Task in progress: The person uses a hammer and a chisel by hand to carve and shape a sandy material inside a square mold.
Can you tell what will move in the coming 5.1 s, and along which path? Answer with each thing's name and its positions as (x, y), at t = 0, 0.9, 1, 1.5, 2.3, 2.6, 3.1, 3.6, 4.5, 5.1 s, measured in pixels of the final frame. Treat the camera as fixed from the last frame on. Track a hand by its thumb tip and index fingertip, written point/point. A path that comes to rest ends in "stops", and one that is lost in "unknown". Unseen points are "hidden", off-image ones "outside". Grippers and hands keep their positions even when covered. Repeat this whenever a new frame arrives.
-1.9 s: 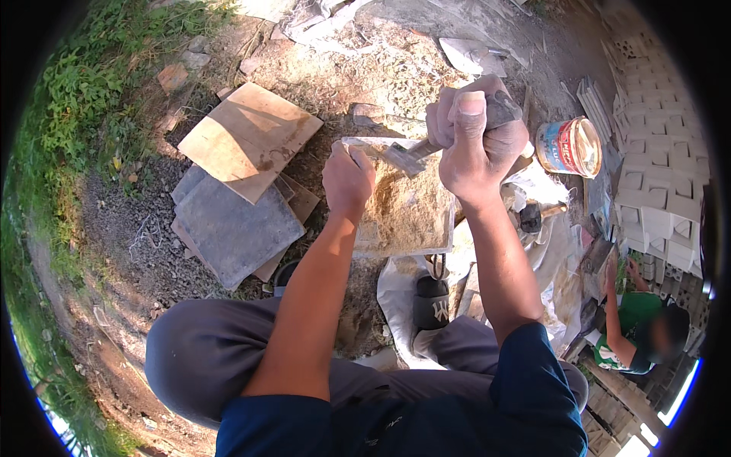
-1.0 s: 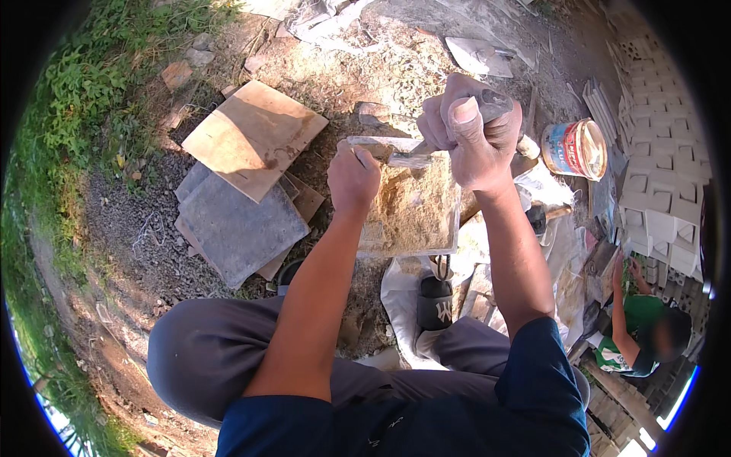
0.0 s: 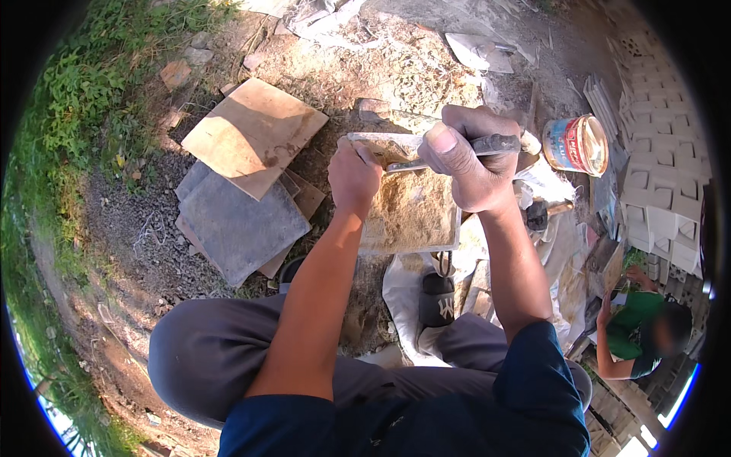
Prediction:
wide flat-bladed metal chisel: (434, 160) (461, 152) (464, 158) (504, 269) (458, 261) (454, 257) (424, 275) (453, 264) (436, 259) (440, 255)
left hand: (361, 146)/(355, 150) (351, 142)/(351, 147) (353, 143)/(352, 146) (354, 179)/(350, 173) (354, 178)/(352, 176) (349, 177)/(348, 171) (349, 182)/(347, 171) (349, 184)/(348, 174) (351, 183)/(351, 174) (351, 185)/(353, 178)
right hand: (424, 130)/(449, 162) (476, 96)/(484, 144) (480, 106)/(487, 152) (574, 218)/(539, 259) (511, 206)/(481, 241) (514, 209)/(486, 243) (518, 288)/(458, 245) (609, 331)/(528, 272) (557, 294)/(496, 246) (565, 291)/(504, 243)

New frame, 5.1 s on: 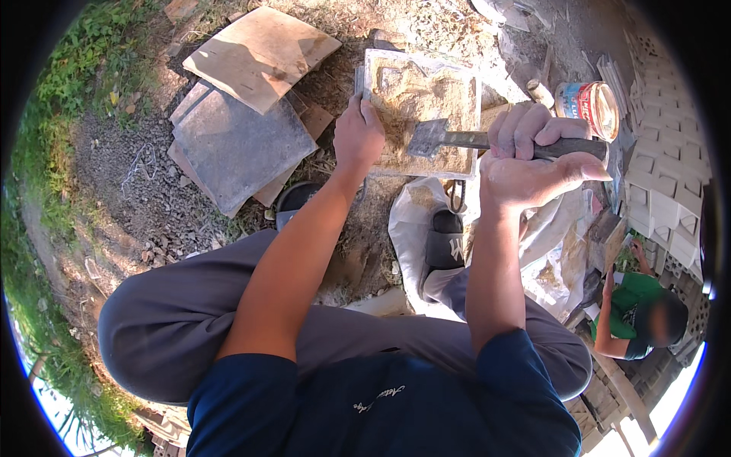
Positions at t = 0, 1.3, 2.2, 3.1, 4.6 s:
wide flat-bladed metal chisel: (480, 141) (449, 83) (465, 89) (433, 124) (560, 144)
left hand: (364, 103)/(364, 100) (359, 107)/(367, 112) (345, 111)/(362, 105) (348, 119)/(368, 110) (393, 135)/(391, 100)
right hand: (614, 184)/(546, 134) (582, 60)/(485, 52) (622, 92)/(529, 59) (562, 127)/(487, 117) (602, 156)/(576, 155)

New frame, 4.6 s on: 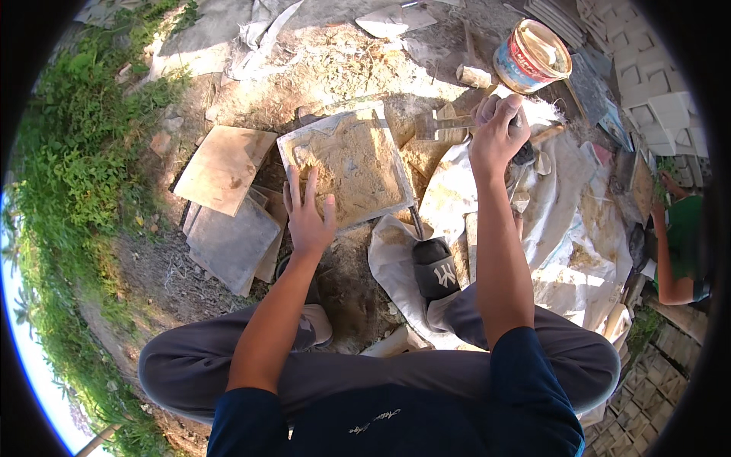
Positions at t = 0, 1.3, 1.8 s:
wide flat-bladed metal chisel: (472, 121) (373, 136) (446, 143)
right hand: (526, 100)/(501, 120) (373, 41)/(385, 92) (531, 74)/(514, 106)

